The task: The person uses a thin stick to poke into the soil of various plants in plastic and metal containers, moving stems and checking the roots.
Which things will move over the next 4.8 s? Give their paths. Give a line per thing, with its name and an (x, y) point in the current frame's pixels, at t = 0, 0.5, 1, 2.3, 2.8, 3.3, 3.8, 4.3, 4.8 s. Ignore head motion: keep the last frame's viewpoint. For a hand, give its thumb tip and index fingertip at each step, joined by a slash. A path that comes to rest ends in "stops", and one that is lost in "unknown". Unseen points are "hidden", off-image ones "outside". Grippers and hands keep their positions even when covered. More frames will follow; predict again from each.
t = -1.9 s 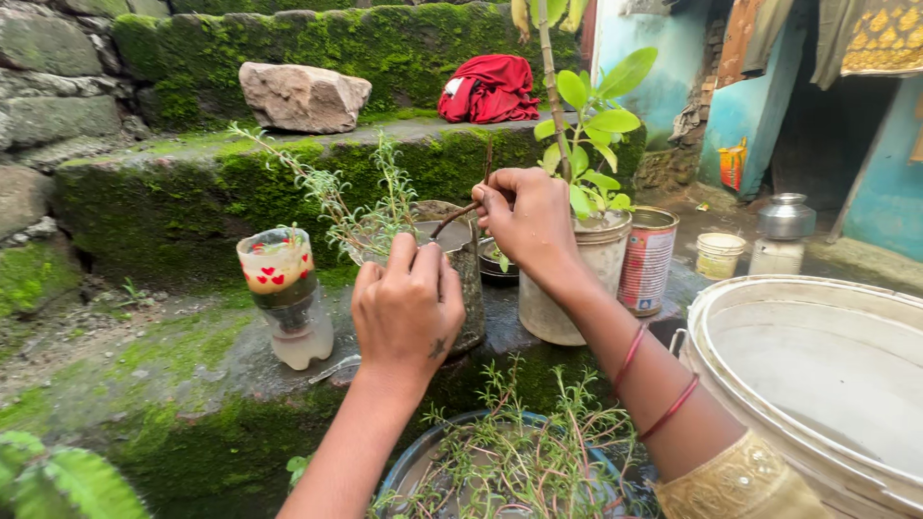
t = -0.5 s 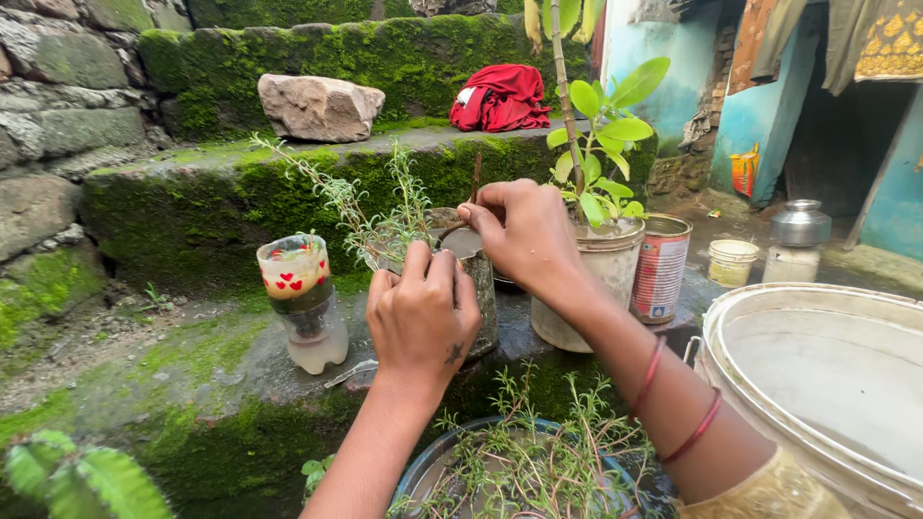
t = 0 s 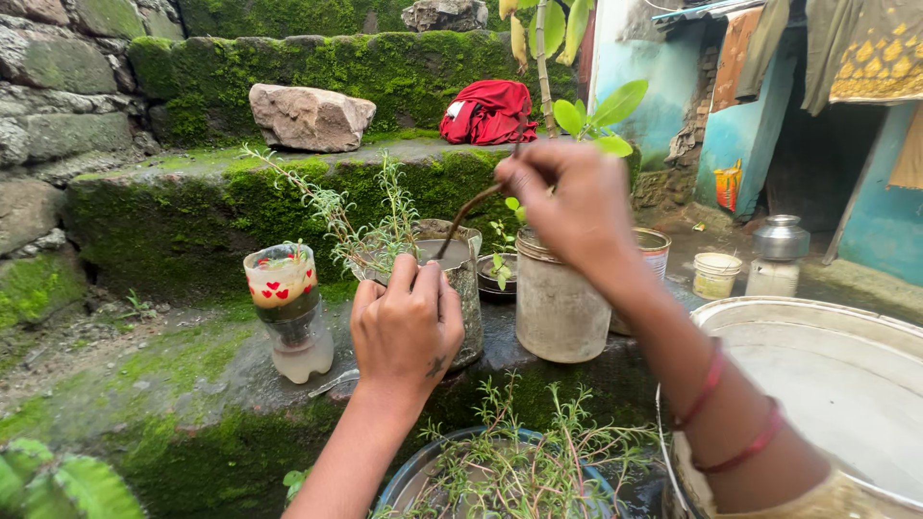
thin curved brown stick: (477, 199) (723, 78) (648, 173) (638, 165) (633, 168) (619, 188) (619, 184) (618, 182) (627, 171)
left hand: (444, 281)/(437, 281) (512, 277)/(505, 272) (581, 299)/(567, 245) (573, 303)/(566, 254) stops
right hand: (505, 168)/(510, 169) (799, 6)/(774, 37) (673, 134)/(682, 139) (654, 130)/(667, 133) (640, 128)/(661, 138) (624, 162)/(642, 170) (628, 158)/(643, 165) (628, 138)/(648, 140) (647, 127)/(658, 147)

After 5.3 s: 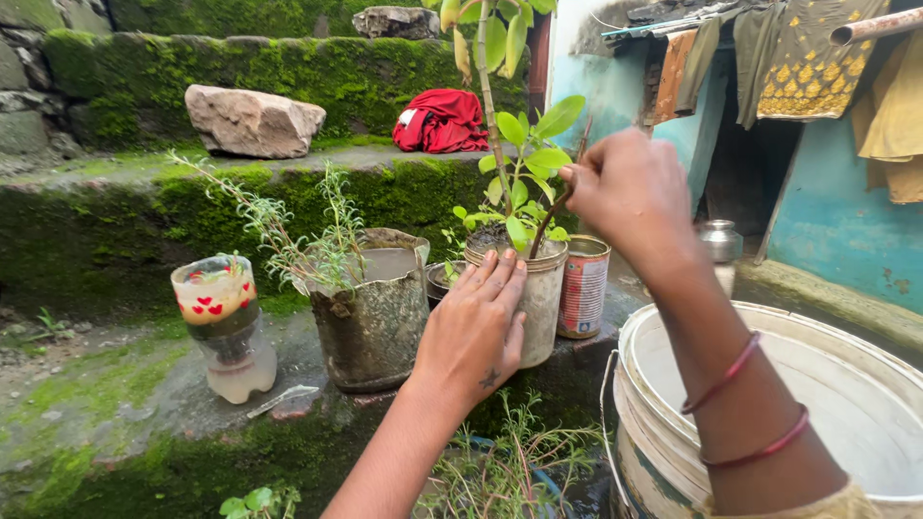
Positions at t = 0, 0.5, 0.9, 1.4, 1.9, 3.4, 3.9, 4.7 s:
thin curved brown stick: (560, 200) (578, 181) (570, 186) (560, 199) (555, 186) (563, 203) (569, 210) (557, 203)
right hand: (562, 165)/(579, 177) (591, 147)/(611, 151) (580, 154)/(592, 157) (564, 167)/(579, 167) (572, 140)/(586, 160) (571, 170)/(582, 172) (583, 170)/(599, 171) (561, 176)/(566, 172)

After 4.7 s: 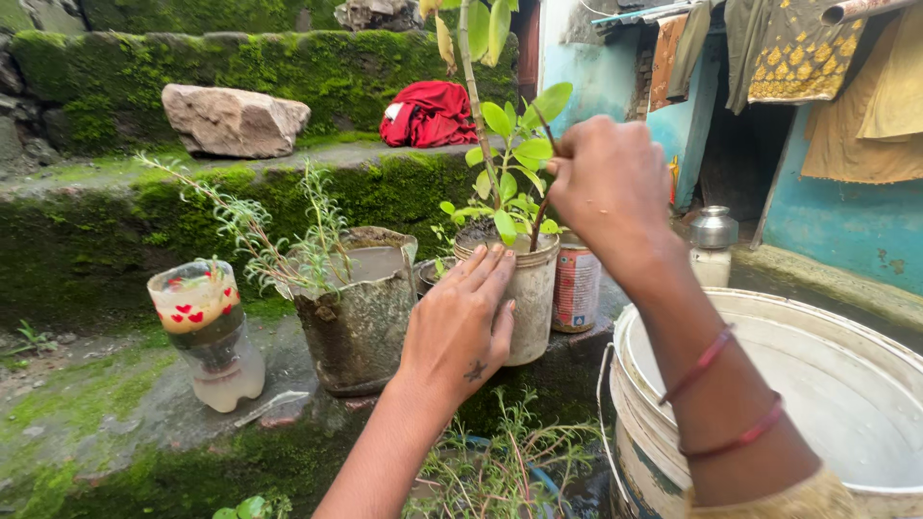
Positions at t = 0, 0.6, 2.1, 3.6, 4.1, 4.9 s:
thin curved brown stick: (549, 189) (542, 185) (536, 171) (523, 186) (537, 179) (528, 176)
left hand: (505, 307)/(505, 251) (506, 306)/(505, 252) (504, 305)/(502, 254) (493, 303)/(478, 246) (491, 301)/(453, 216) (487, 292)/(465, 241)
right hand: (554, 160)/(558, 156) (543, 147)/(564, 152) (529, 134)/(547, 148) (519, 161)/(533, 180) (540, 146)/(554, 168) (532, 143)/(543, 162)

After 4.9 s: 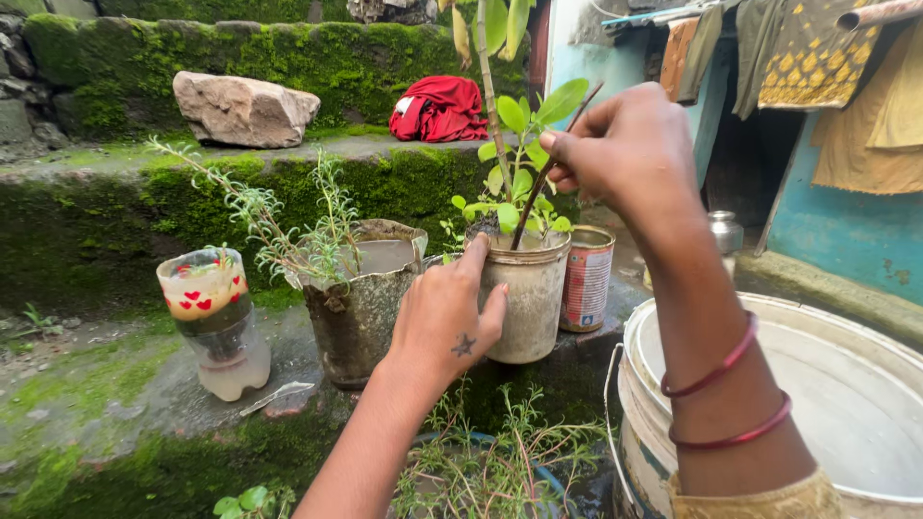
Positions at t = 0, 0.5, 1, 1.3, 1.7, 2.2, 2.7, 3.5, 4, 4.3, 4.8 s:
thin curved brown stick: (544, 172) (534, 179) (530, 182) (531, 171) (526, 172) (529, 164) (520, 174) (525, 171) (529, 167) (533, 151) (528, 162)
right hand: (549, 138)/(560, 157) (531, 150)/(547, 174) (527, 149)/(541, 169) (540, 128)/(553, 144) (527, 130)/(543, 148) (547, 118)/(558, 134) (528, 134)/(537, 149) (547, 128)/(555, 137) (547, 121)/(557, 135) (554, 106)/(563, 116) (539, 120)/(554, 124)

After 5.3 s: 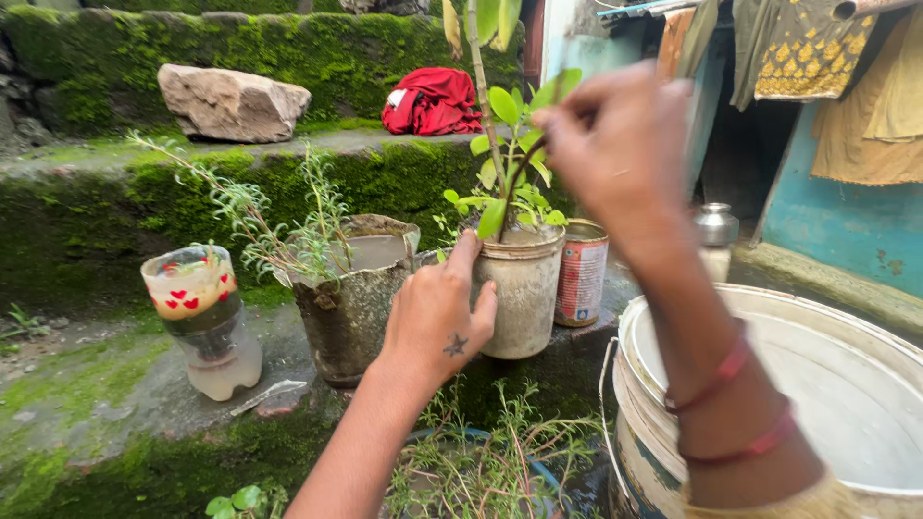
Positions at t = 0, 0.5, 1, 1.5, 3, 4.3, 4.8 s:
thin curved brown stick: (526, 157) (537, 153) (538, 168) (556, 149) (538, 149) (543, 145) (533, 182)
right hand: (538, 108)/(569, 113) (556, 103)/(570, 113) (547, 124)/(562, 126) (588, 93)/(597, 103) (566, 88)/(573, 108) (566, 99)/(576, 110) (535, 150)/(551, 148)

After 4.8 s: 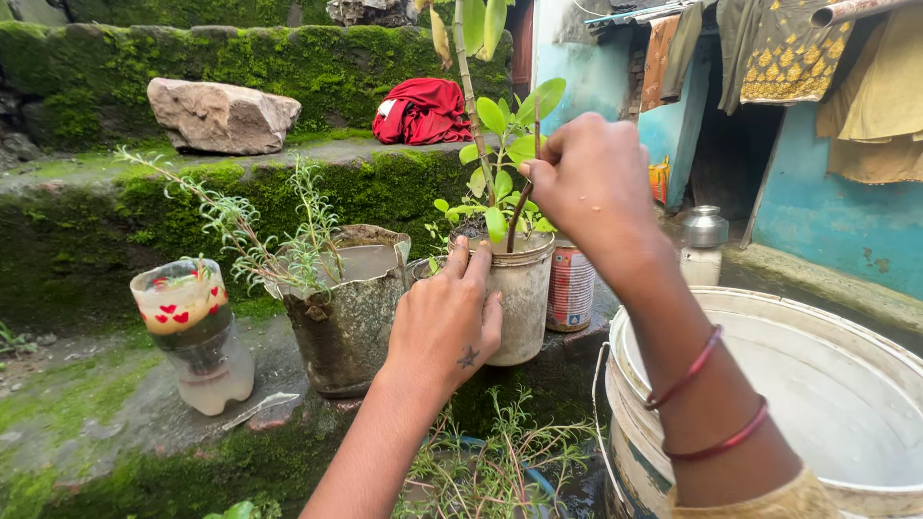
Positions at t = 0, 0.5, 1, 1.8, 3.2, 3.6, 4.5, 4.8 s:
thin curved brown stick: (525, 190) (543, 178) (549, 185) (582, 159) (363, 449) (361, 459) (353, 464) (352, 467)
left hand: (490, 299)/(478, 248) (488, 293)/(487, 247) (486, 292)/(487, 248) (480, 354)/(458, 281) (331, 497)/(333, 464) (335, 512)/(335, 465) (334, 515)/(335, 476) outside/(334, 487)
right hand: (526, 159)/(542, 157) (550, 136)/(570, 149) (543, 161)/(566, 160) (614, 105)/(627, 127) (363, 440)/(382, 427) (360, 456)/(376, 447) (348, 464)/(375, 465) (352, 463)/(376, 457)

